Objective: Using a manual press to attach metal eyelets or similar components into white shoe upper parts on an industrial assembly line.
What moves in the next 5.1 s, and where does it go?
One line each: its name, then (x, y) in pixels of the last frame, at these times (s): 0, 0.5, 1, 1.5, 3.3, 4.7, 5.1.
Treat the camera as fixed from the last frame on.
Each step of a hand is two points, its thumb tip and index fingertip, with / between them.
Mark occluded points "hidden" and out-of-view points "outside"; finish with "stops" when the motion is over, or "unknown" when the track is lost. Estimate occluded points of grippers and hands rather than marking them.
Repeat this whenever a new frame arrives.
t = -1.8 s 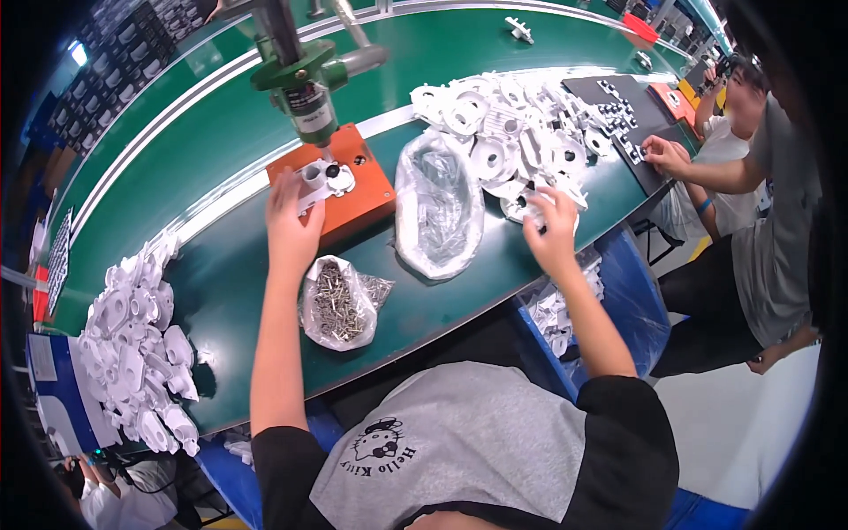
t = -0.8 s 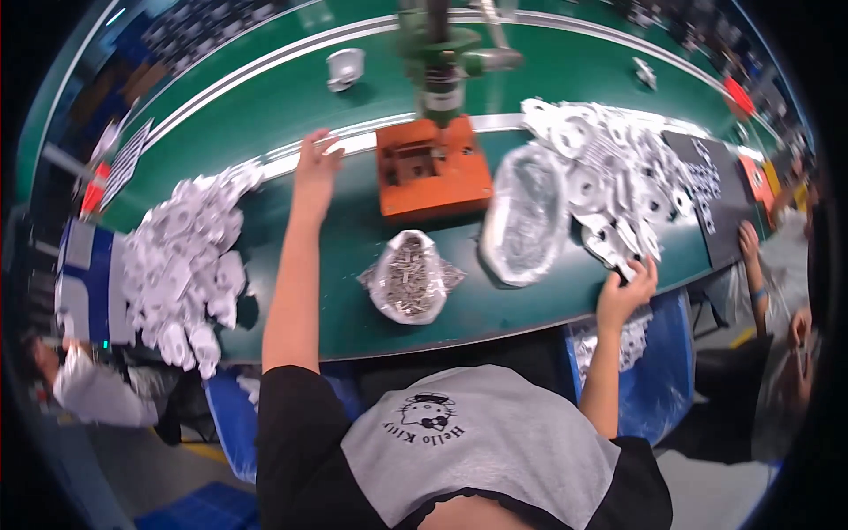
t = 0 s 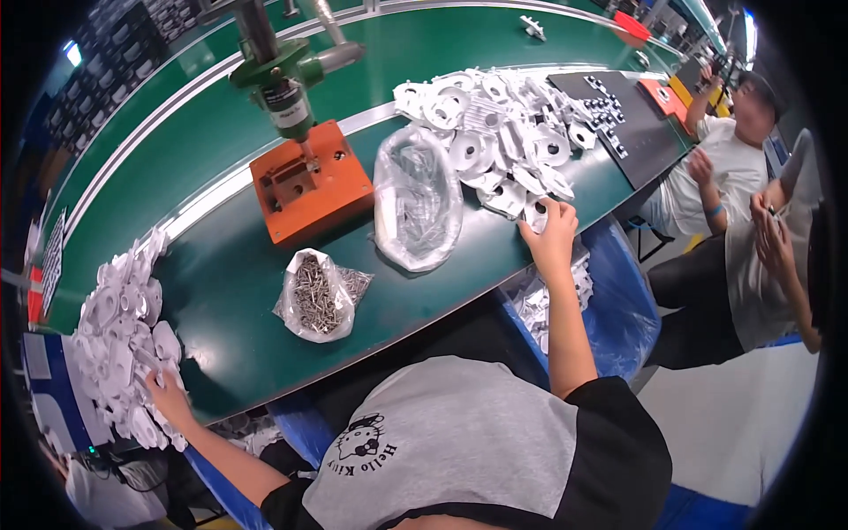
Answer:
white plastic housing: (537, 212) (547, 213) (539, 228) (530, 236) (365, 294) (311, 166) (311, 171)
left hand: (162, 368)/(153, 368) (159, 365)/(163, 375) (161, 365)/(160, 374) (145, 355)/(150, 365) (342, 309)/(328, 285) (311, 189)/(305, 180) (307, 190)/(304, 186)
right hand: (525, 221)/(545, 202) (549, 218)/(556, 201) (549, 225)/(538, 210) (538, 236)/(526, 220) (369, 331)/(350, 253) (410, 221)/(413, 213) (413, 210)/(414, 203)

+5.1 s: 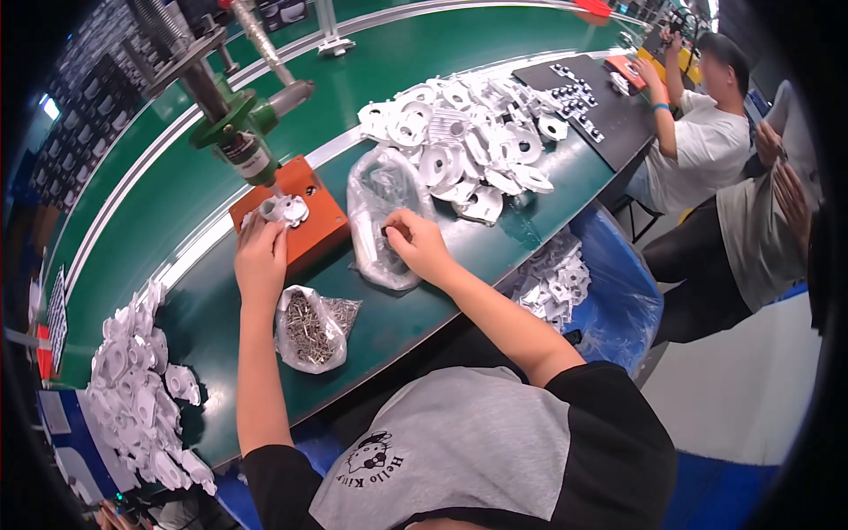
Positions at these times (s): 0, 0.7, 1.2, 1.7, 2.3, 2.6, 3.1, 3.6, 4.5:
small black cap: (386, 231) (302, 178) (293, 197) (285, 205) stops
small metal pin: hidden hidden hidden hidden hidden hidden (299, 335) (291, 197) (287, 193)
right hand: (388, 232)/(388, 225) (308, 183)/(307, 171) (297, 201)/(292, 191) (306, 222)/(292, 210) (319, 328)/(313, 323) (318, 332)/(315, 325) (311, 327)/(307, 321) (297, 194)/(303, 185) (293, 192)/(299, 187)

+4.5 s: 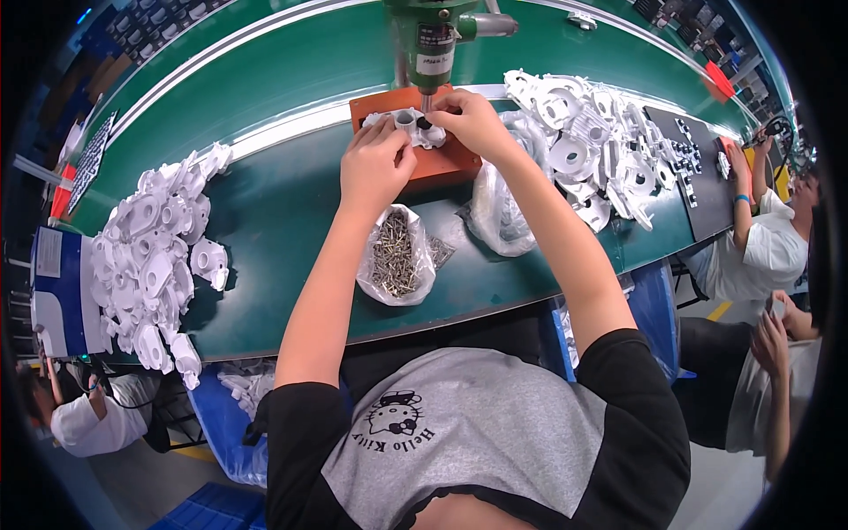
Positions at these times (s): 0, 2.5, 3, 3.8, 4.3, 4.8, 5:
white plastic housing: (412, 129) (421, 124) (416, 126) (441, 128) (329, 112) (478, 57) (478, 57)
white plastic housing: hidden hidden hidden (643, 175) (628, 219) (633, 216) (638, 214)
metal press lever with red knob: hidden outside (568, 97) outside stops
left hand: (405, 145)/(401, 143) (412, 147)/(409, 141) (401, 150)/(397, 140) (398, 139)/(390, 107) (284, 131)/(276, 128) (256, 173)/(245, 158) (208, 253)/(194, 243)

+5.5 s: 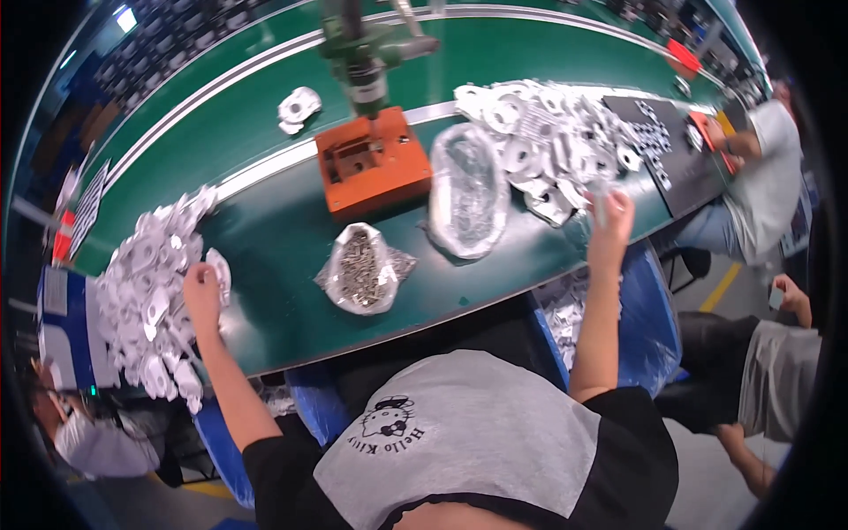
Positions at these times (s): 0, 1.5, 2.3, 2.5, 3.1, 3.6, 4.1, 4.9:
white plastic housing: (599, 205) (423, 257) (353, 151) (359, 150) (357, 152) (360, 155) (370, 143) (374, 151)
white plastic cover plate: (216, 276) (432, 266) hidden hidden hidden hidden hidden hidden
small black cap: hidden hidden hidden hidden hidden (477, 186) (466, 156) (387, 140)
clear plastic bag: (468, 191) (468, 191) (468, 191) (468, 191) (471, 172) (465, 179) (463, 189) (463, 189)
left hand: (209, 269)/(207, 269) (403, 284)/(404, 253) (346, 175)/(344, 159) (353, 168)/(350, 155) (353, 171)/(350, 161) (357, 176)/(353, 165) (367, 162)/(364, 151) (370, 167)/(366, 160)
right hand: (605, 196)/(607, 188) (438, 238)/(415, 281) (450, 213)/(450, 197) (449, 216)/(449, 196) (461, 170)/(438, 171) (480, 187)/(470, 172) (475, 156)/(477, 147) (382, 136)/(388, 133)

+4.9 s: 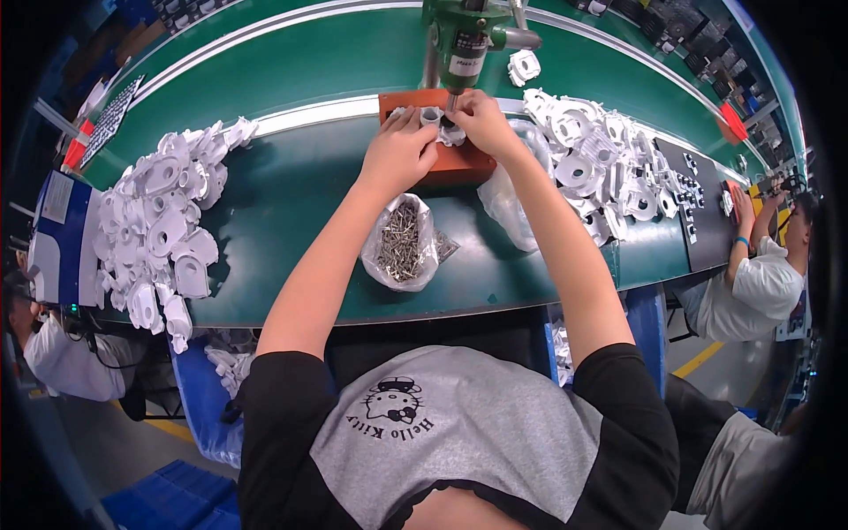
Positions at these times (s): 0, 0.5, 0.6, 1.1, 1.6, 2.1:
right hand: (445, 113)/(450, 112) (456, 117)/(465, 106) (455, 129)/(461, 122) (409, 240)/(405, 235) (395, 247)/(397, 235) (398, 246)/(398, 237)

